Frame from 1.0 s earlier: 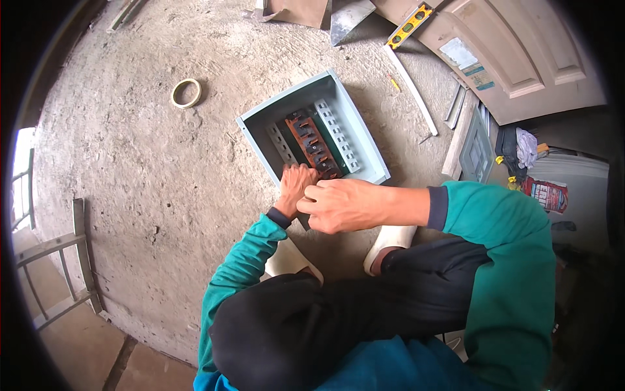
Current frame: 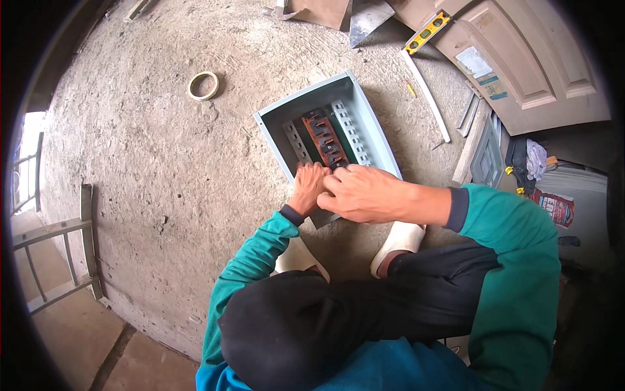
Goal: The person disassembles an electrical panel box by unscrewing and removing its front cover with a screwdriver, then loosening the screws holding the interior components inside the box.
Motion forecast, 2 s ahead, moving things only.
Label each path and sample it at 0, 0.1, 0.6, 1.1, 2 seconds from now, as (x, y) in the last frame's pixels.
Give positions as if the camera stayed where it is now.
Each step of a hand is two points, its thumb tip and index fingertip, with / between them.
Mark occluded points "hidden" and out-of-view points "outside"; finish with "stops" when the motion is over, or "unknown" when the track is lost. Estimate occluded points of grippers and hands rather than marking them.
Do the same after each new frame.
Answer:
right hand: (335, 203)/(337, 194) (335, 206)/(337, 196) (347, 200)/(340, 188) (354, 200)/(347, 186) (410, 168)/(399, 148)

